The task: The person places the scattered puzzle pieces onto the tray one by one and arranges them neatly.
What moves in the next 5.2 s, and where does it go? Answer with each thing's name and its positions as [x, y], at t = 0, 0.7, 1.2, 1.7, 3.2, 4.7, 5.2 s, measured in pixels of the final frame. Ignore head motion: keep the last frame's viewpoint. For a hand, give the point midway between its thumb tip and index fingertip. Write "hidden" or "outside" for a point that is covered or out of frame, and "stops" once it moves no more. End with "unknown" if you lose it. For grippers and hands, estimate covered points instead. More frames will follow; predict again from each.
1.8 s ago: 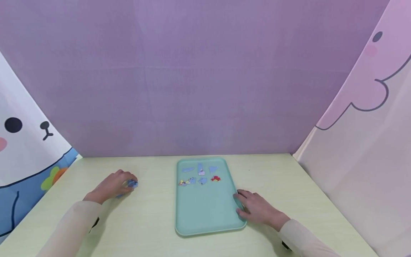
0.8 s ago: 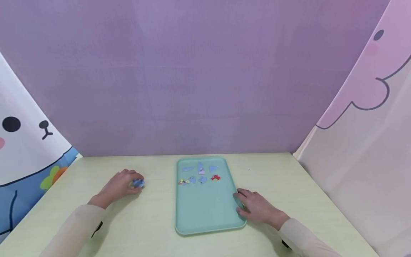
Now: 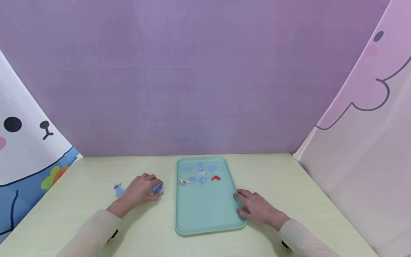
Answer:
blue fan-shaped puzzle piece: [158, 189] [173, 189] [184, 190] [190, 191] stops
left hand: [160, 191] [175, 191] [187, 192] [192, 193] [192, 193] [146, 194] [129, 193]

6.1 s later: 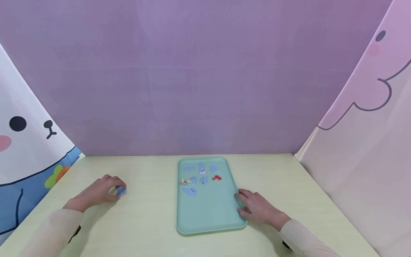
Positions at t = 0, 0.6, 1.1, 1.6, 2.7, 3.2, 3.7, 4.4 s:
blue puzzle piece with red tip: [121, 191] [121, 191] [120, 190] [120, 190] [126, 190] [142, 192] [156, 194] [179, 195]
left hand: [121, 194] [121, 194] [122, 194] [121, 193] [128, 192] [143, 194] [158, 196] [181, 197]

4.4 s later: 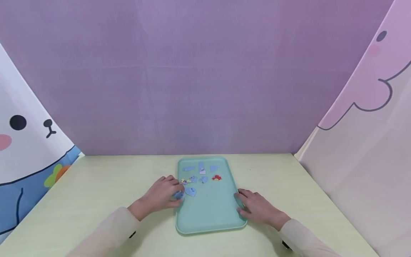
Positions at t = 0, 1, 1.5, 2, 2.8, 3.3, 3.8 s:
blue puzzle piece with red tip: [179, 194] [202, 189] [207, 188] stops
left hand: [181, 197] [204, 192] [209, 190] [211, 191] [212, 191] [209, 192] [206, 193]

